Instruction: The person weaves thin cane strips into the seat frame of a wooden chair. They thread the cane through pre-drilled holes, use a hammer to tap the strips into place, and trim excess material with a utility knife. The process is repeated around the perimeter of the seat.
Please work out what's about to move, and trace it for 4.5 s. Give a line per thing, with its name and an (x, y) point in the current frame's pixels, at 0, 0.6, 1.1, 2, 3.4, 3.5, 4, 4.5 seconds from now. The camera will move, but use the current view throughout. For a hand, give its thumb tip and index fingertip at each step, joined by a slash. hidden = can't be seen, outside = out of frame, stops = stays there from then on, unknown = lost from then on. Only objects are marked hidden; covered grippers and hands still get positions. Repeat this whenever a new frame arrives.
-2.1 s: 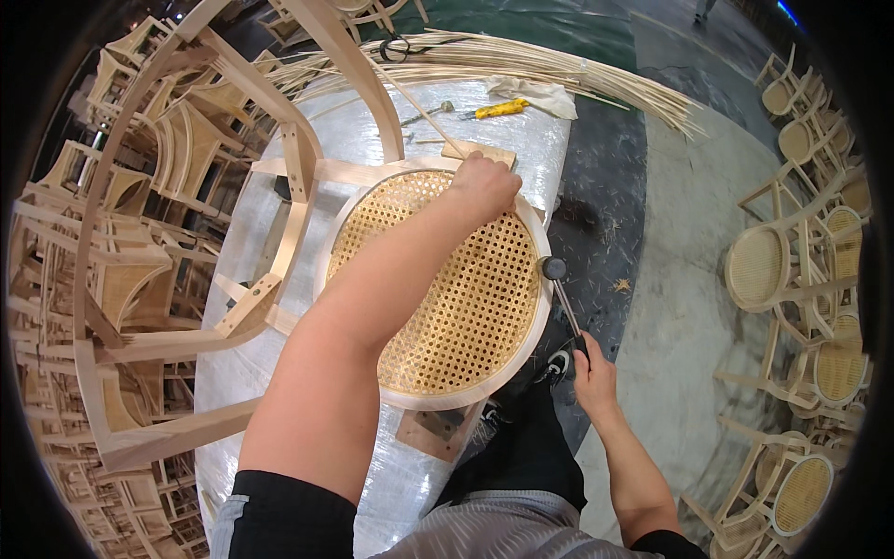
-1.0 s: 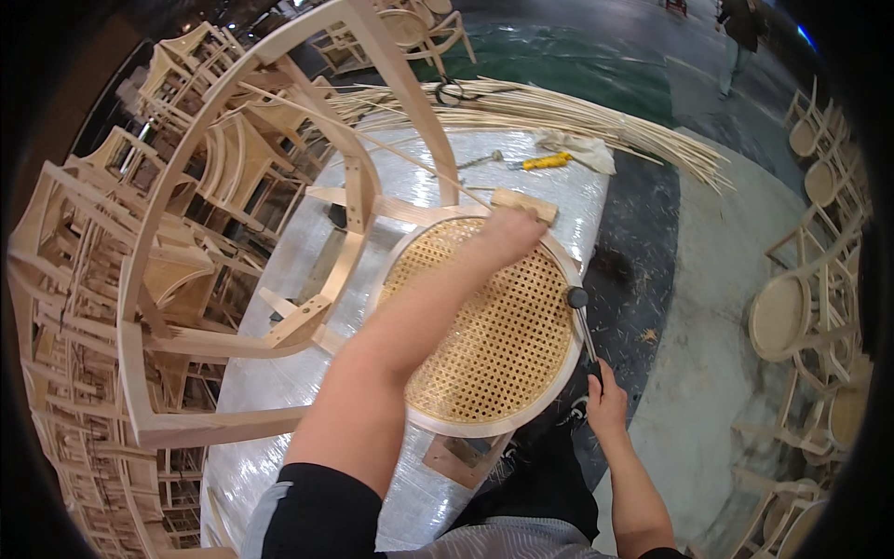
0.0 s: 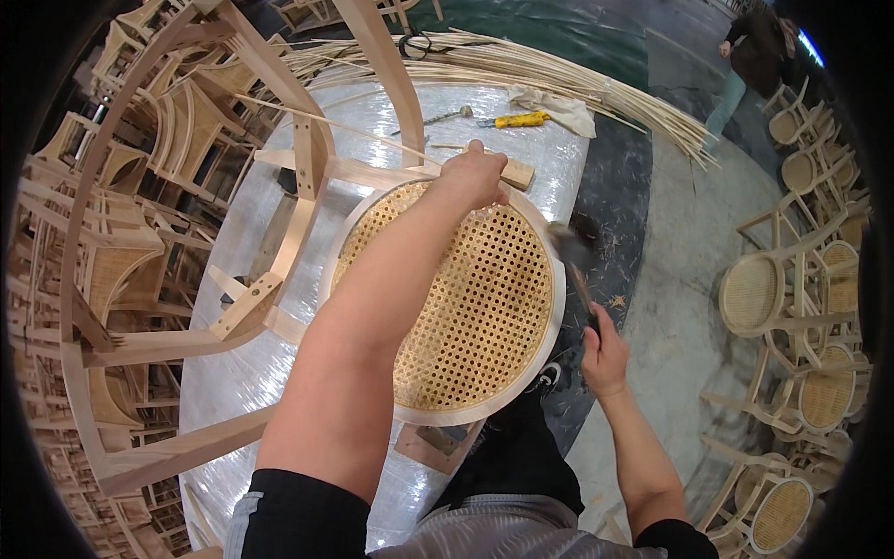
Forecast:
rubber mallet with black grip: (578, 284) (570, 260) (572, 300) (569, 290) (532, 207) (538, 200) (508, 199) (501, 182)
thin cane strip: (366, 134) (361, 134) (367, 136) (349, 146) (312, 217) (303, 205) (306, 201) (289, 250)
left hand: (502, 200)/(492, 172) (498, 205)/(485, 178) (498, 207)/(486, 178) (439, 177)/(432, 160) (393, 205)/(422, 181) (393, 201)/(422, 177) (388, 201)/(428, 174) (363, 220)/(398, 189)
right hand: (585, 327)/(589, 304) (578, 307)/(582, 280) (582, 353)/(589, 331) (586, 324)/(585, 303) (569, 259)/(565, 234) (563, 253)/(558, 226) (554, 234)/(547, 213) (541, 230)/(534, 205)

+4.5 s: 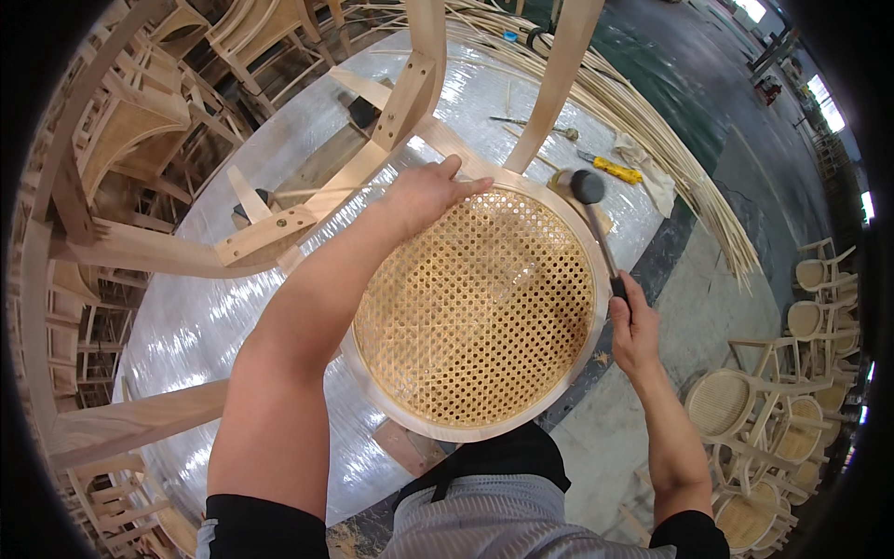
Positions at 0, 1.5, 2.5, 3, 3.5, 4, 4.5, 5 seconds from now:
rubber mallet with black grip: (601, 233) (566, 205) (541, 189) (506, 155) (522, 160) (486, 163) (533, 176) (512, 157)
thin cane strip: (349, 189) (332, 194) (330, 269) (324, 272) (328, 262) (320, 272) (327, 261) (322, 270)
left hand: (444, 194)/(496, 182) (417, 192)/(466, 182) (380, 241)/(410, 202) (379, 247)/(406, 206) (383, 248)/(409, 202) (375, 247)/(402, 203) (380, 250)/(408, 205) (372, 252)/(405, 206)
right hand: (614, 297)/(618, 271) (596, 253)/(597, 235) (592, 216)/(587, 202) (572, 188)/(570, 178) (565, 187)/(560, 176) (558, 186)/(555, 177) (582, 193)/(574, 177) (579, 186)/(570, 168)

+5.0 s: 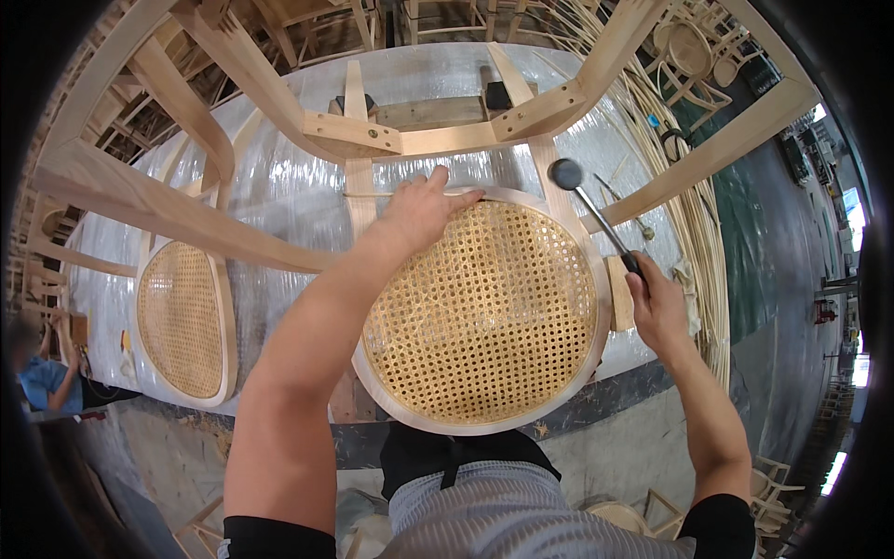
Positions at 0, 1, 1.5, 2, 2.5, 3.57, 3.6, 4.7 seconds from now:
rubber mallet with black grip: (596, 215) (611, 243) (612, 250) (580, 206) (635, 292) (622, 336) (621, 336) (462, 452)
thin cane strip: (380, 194) (380, 188) (395, 186) (378, 188) (382, 186) (361, 177) (360, 177) (433, 181)
left hand: (431, 209)/(484, 192) (431, 208)/(479, 194) (437, 207)/(487, 192) (433, 210)/(481, 193) (434, 207)/(483, 191) (431, 190)/(475, 167) (431, 194)/(468, 170) (372, 301)/(369, 280)
right hand: (632, 275)/(635, 257) (642, 304)/(644, 283) (638, 289)/(640, 267) (621, 268)/(621, 251) (652, 328)/(655, 308) (628, 374)/(631, 359) (628, 377)/(631, 362) (483, 477)/(484, 470)

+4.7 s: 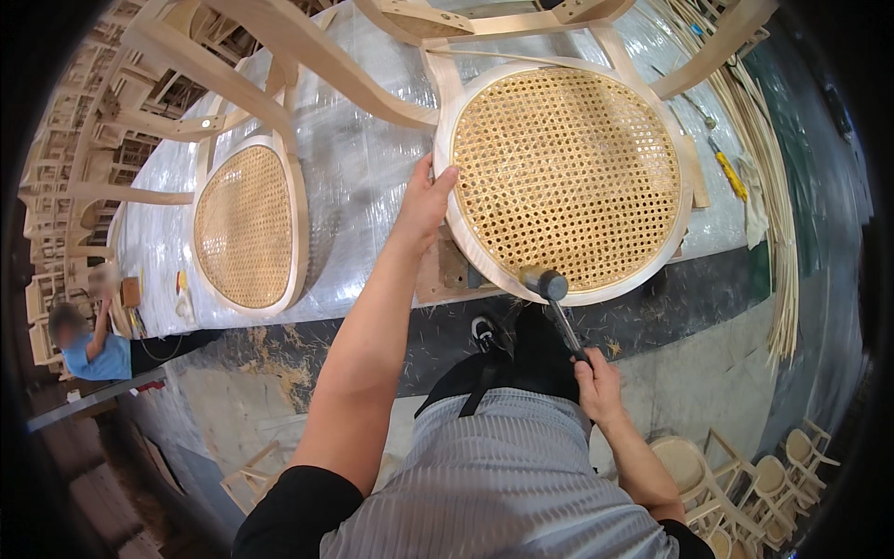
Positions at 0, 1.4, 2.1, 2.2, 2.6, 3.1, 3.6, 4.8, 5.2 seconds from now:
rubber mallet with black grip: (562, 320) (657, 285) (712, 187) stops
off-white cloth rag: (754, 207) (754, 207) (724, 184) (719, 176) (776, 184) (665, 214) (515, 67) (664, 192) (561, 298)
left hand: (457, 164)/(450, 152) (413, 191)/(417, 180) (785, 198)/(791, 216) (786, 193)/(793, 210) (787, 205)/(787, 212) (681, 215)/(679, 196) (458, 299)/(458, 269) (434, 291)/(438, 267) (434, 301)/(438, 281)
right hand: (578, 363)/(577, 357) (641, 333)/(648, 324) (739, 206)/(746, 191) (738, 204)/(741, 192) (807, 191)/(805, 188) (708, 212)/(703, 191) (513, 77)/(508, 55) (670, 202)/(668, 182) (571, 315)/(564, 300)

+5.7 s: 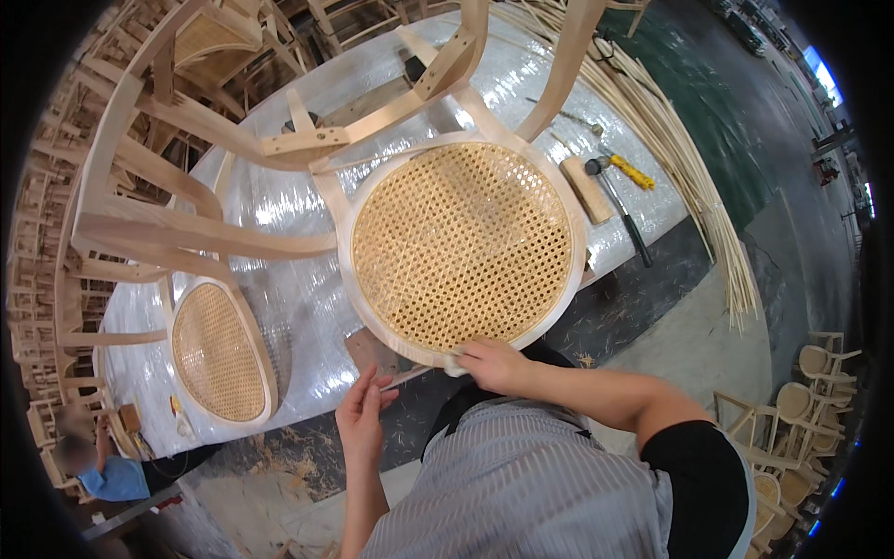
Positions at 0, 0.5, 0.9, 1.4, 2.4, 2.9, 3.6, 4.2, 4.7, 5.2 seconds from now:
thin cane strip: (370, 158) (370, 158) (389, 162) (339, 193) (348, 213) stops
off-white cloth rag: (455, 363) (664, 193) (651, 177) stops
left hand: (375, 385)/(373, 366) (395, 266)/(393, 245) (385, 159)/(386, 147) (401, 160)/(393, 159) (398, 169)/(395, 171) stops
right hand: (471, 370)/(457, 359) (672, 207)/(668, 186) (595, 221)/(605, 214) (587, 214)/(600, 204) stops

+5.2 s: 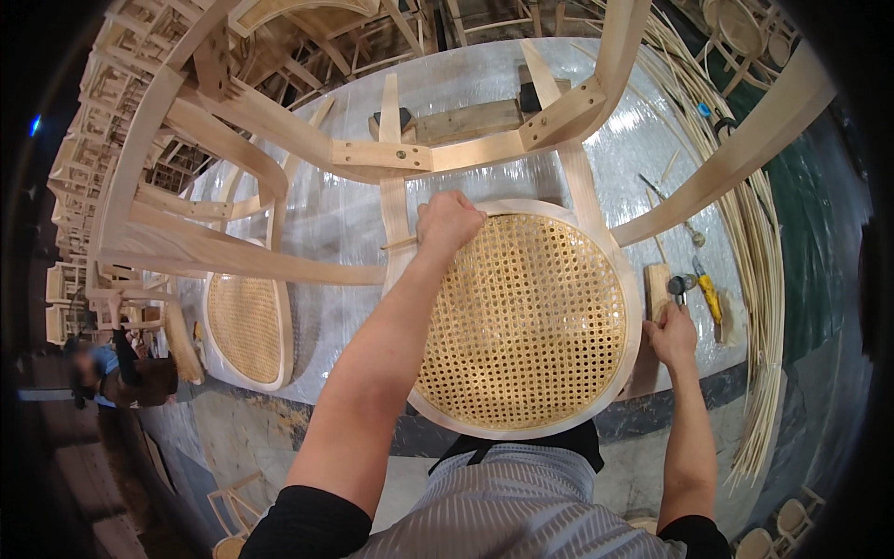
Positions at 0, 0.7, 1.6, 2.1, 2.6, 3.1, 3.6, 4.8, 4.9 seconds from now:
rectangular wooden block: (658, 293) (656, 294) (661, 327) (503, 145) (474, 188) (470, 187) (466, 194) (467, 175) (467, 175)
right hand: (647, 325)/(665, 320) (645, 325)/(663, 320) (631, 359)/(665, 293) (516, 139)/(500, 130) (476, 172)/(461, 176) (468, 185)/(454, 189) (461, 197)/(447, 199) (709, 309)/(714, 291) (701, 301)/(704, 285)

